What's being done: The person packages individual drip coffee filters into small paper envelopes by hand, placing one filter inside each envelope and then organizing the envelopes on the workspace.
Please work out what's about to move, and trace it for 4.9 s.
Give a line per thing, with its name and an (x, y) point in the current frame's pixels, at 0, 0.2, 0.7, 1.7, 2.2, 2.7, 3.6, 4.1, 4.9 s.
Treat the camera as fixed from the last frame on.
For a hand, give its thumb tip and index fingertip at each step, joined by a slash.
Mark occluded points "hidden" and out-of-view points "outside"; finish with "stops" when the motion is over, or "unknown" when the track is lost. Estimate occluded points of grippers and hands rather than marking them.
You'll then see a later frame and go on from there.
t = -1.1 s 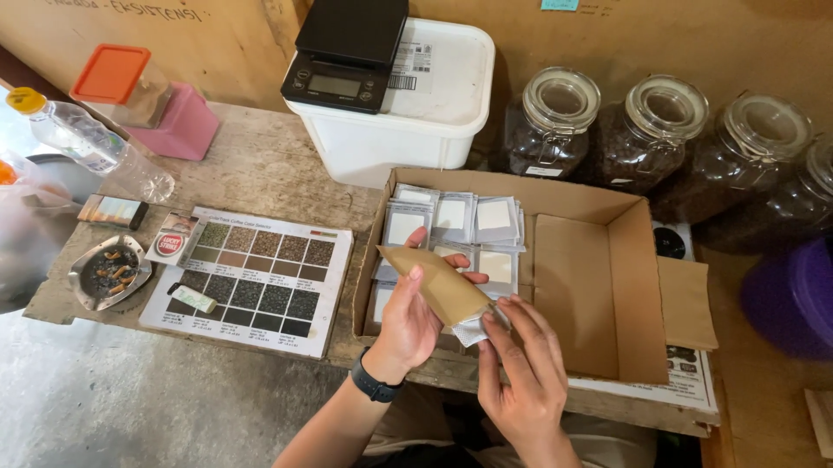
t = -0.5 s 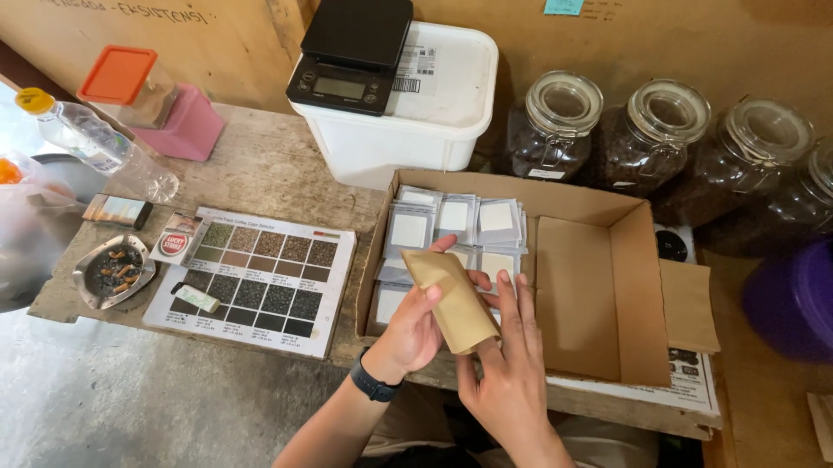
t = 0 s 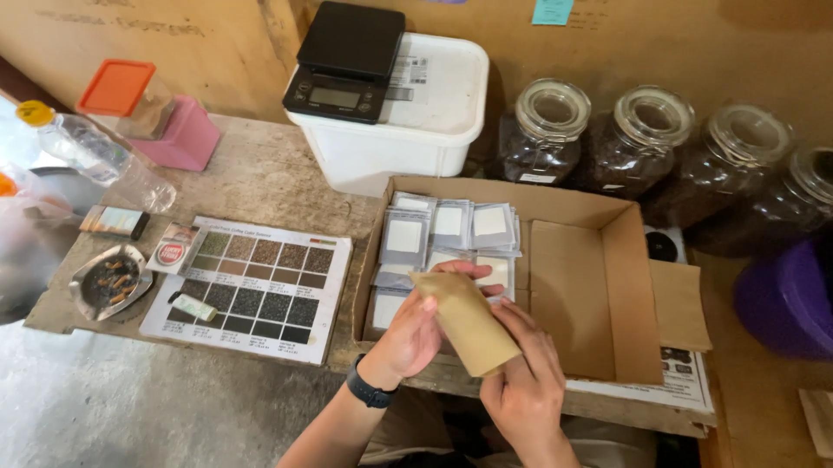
brown paper envelope: (467, 321) (503, 329) (518, 340) (613, 432) (635, 442) outside outside stops
left hand: (435, 298)/(474, 272) (473, 312)/(485, 302) (500, 328)/(500, 309) (663, 450)/(658, 419) (676, 421)/(653, 432) outside outside outside (559, 396)/(563, 381)
right hand: (508, 343)/(491, 320) (528, 340)/(526, 333) (568, 363)/(559, 354) outside outside outside outside outside outside

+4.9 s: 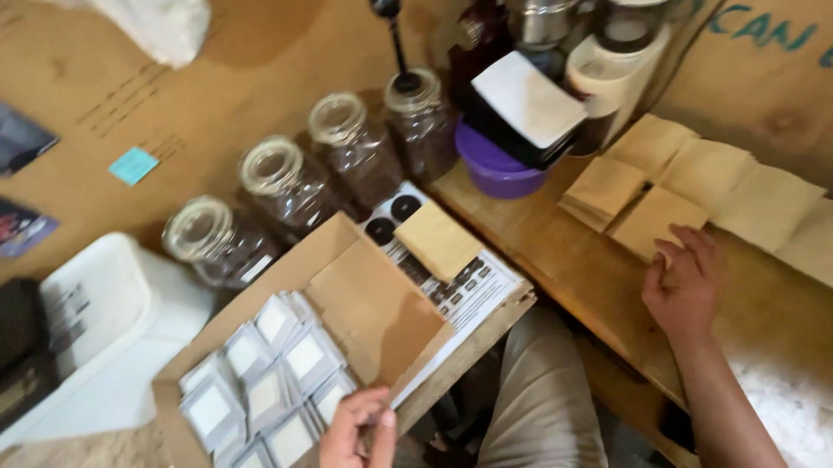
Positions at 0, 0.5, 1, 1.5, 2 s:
brown paper envelope: (439, 241) (439, 241) (435, 235) (429, 226) (312, 384)
left hand: (389, 413)/(387, 396) (303, 401)/(296, 395) (311, 397)/(302, 385) (312, 401)/(303, 386) (260, 422)/(271, 415)
right hand: (664, 253)/(659, 245) (438, 262)/(451, 258) (449, 266)/(449, 272) (467, 243)/(464, 231) (338, 355)/(329, 351)

